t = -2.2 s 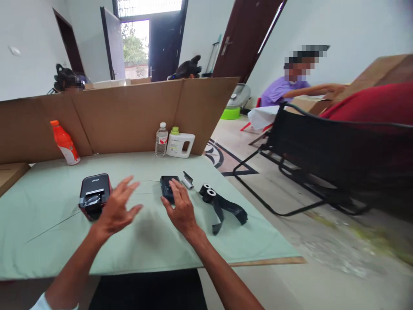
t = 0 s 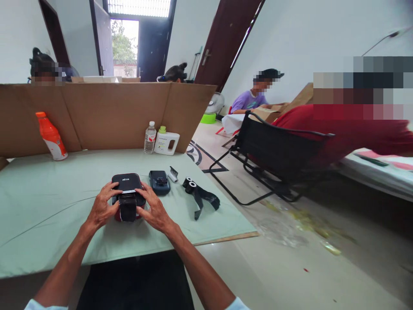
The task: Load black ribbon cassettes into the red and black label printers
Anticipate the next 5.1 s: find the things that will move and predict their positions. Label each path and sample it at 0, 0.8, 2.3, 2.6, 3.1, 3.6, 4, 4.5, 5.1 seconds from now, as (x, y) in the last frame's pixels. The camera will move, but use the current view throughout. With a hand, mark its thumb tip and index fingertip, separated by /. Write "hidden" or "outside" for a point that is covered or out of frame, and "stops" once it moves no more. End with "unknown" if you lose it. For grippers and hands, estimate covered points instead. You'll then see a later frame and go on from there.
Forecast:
red and black label printer: (127, 195) (127, 196) (127, 194) (128, 193) (128, 194) (128, 195) (127, 194) (126, 188) (121, 187)
white roll with black ribbon tail: (128, 208) (129, 210) (129, 209) (129, 208) (129, 208) (128, 208) (125, 207) (124, 206) (118, 200)
left hand: (118, 200)/(123, 194) (118, 209)/(122, 189) (117, 210)/(117, 200) (118, 210)/(119, 201) (113, 195)/(119, 194) (115, 183)/(119, 174) (117, 185)/(117, 171) (119, 182)/(119, 179) (115, 180)/(116, 173)
right hand: (135, 207)/(133, 190) (135, 211)/(137, 188) (136, 211)/(135, 189) (136, 212)/(136, 188) (137, 210)/(136, 183) (142, 193)/(138, 173) (132, 198)/(127, 187) (130, 208)/(125, 189) (126, 194)/(118, 191)

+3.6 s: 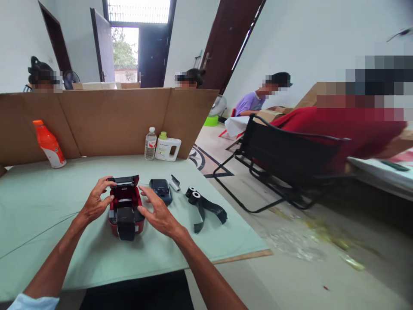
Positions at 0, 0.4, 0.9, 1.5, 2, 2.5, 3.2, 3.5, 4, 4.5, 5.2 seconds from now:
red and black label printer: (126, 209) (125, 209) (123, 201) (117, 199) (117, 199) (113, 197) (117, 210) (116, 207) (116, 206) (127, 185) (127, 185)
white roll with black ribbon tail: (126, 224) (122, 223) (121, 222) (114, 215) (115, 211) (109, 211) (132, 188) (158, 185) (190, 193) (207, 176) (215, 161)
left hand: (112, 196)/(117, 186) (115, 198)/(114, 182) (116, 193)/(117, 190) (112, 192)/(114, 183) (113, 194)/(113, 183) (110, 191)/(108, 183) (107, 200)/(110, 188) (108, 198)/(109, 186) (109, 195)/(109, 185) (120, 183)/(119, 175) (195, 166)/(195, 169)
right hand: (141, 207)/(136, 185) (130, 212)/(124, 200) (128, 224)/(122, 202) (123, 207)/(115, 204) (124, 204)/(116, 202) (118, 203)/(110, 201) (133, 181)/(131, 189) (162, 176)/(162, 186) (192, 185)/(191, 193) (209, 168)/(207, 177) (225, 162)/(224, 164)

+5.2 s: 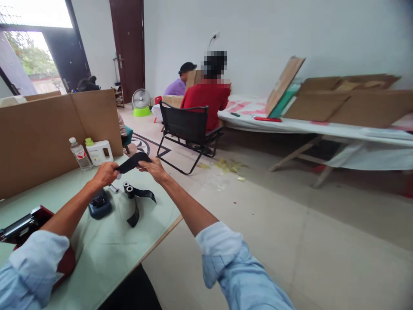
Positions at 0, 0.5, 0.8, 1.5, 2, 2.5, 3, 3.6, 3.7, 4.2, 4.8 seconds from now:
red and black label printer: (35, 237) (35, 237) (35, 237) (35, 237) (35, 237) (35, 237) (35, 237) (35, 237) (16, 280) (26, 270) (23, 273)
white roll with black ribbon tail: (132, 162) (140, 180) (150, 194) (147, 200) (150, 202) (149, 201) (126, 206) stops
black ribbon roll with white core: (127, 188) (130, 192) (133, 194) (129, 195) (131, 203) (138, 201) (113, 221) (60, 265) (60, 258) (48, 260) (55, 268)
left hand: (117, 173)/(120, 175) (134, 189)/(130, 185) (134, 200)/(135, 192) (129, 197)/(135, 192) (133, 199)/(140, 198) (135, 203)/(137, 204) (111, 226)/(108, 232) (25, 288)/(26, 282) (7, 290)/(9, 281) (23, 296)/(23, 270) (19, 290)/(27, 265)
right hand: (136, 161)/(138, 162) (146, 180)/(149, 184) (153, 193)/(155, 199) (156, 205)/(153, 195) (156, 210)/(151, 201) (153, 211)/(151, 197) (119, 229)/(112, 216) (67, 271)/(49, 268) (63, 264)/(47, 262) (47, 259)/(36, 264) (52, 254)/(41, 264)

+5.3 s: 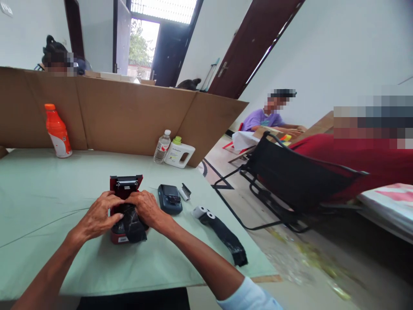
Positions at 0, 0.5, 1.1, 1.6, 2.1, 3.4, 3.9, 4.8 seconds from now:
red and black label printer: (127, 208) (129, 211) (129, 211) (129, 211) (128, 213) (130, 211) (130, 211) (121, 218)
black ribbon roll with white core: (130, 215) (127, 213) (128, 211) (126, 223) (128, 229) (126, 226) (126, 225) (116, 227)
left hand: (118, 216)/(127, 205) (115, 209)/(130, 205) (117, 209)/(132, 208) (113, 215)/(129, 209) (115, 193)/(118, 179) (116, 232)/(120, 211) (116, 233)/(116, 207) (108, 234)/(109, 210)
right hand: (132, 204)/(123, 206) (132, 202)/(124, 203) (132, 204)/(127, 205) (137, 221)/(129, 217) (140, 229)/(132, 224) (134, 237)/(138, 206) (134, 236)/(137, 207) (124, 240)/(133, 206)

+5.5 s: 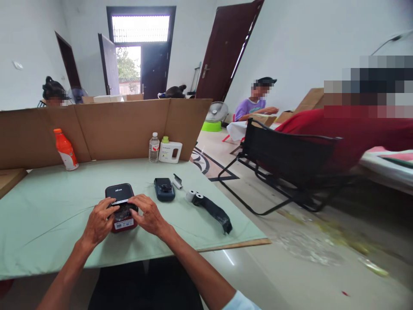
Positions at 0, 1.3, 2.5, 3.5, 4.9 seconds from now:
left hand: (111, 212)/(121, 208) (111, 221)/(116, 206) (120, 221)/(117, 204) (118, 219)/(115, 199) (116, 221)/(118, 199)
right hand: (131, 209)/(124, 203) (129, 222)/(127, 201) (124, 222)/(126, 200) (125, 221)/(126, 198) (126, 225)/(129, 200)

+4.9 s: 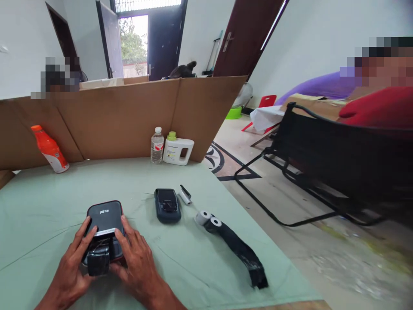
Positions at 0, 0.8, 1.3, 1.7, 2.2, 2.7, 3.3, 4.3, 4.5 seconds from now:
red and black label printer: (105, 232) (106, 233) (104, 234) (102, 237) (87, 228) (73, 215) (72, 219) stops
small black label printer: (167, 205) (167, 205) (167, 205) (167, 205) (167, 205) (167, 205) (164, 201) (130, 220) (131, 219)
black ribbon roll with white core: (99, 257) (101, 253) (99, 260) (97, 262) (77, 249) (60, 229) (60, 233) stops
left hand: (95, 257)/(97, 228) (97, 257)/(98, 227) (104, 262)/(97, 229) (89, 260)/(92, 231) (82, 252)/(73, 214) (64, 234)/(53, 206) (161, 213)/(158, 195) (127, 233)/(123, 211) (126, 232)/(118, 203)
right hand: (108, 263)/(113, 230) (110, 261)/(115, 229) (114, 258)/(111, 231) (117, 257)/(115, 225) (87, 258)/(96, 219) (81, 240)/(88, 213) (169, 206)/(173, 196) (136, 234)/(139, 215) (136, 234)/(140, 211)

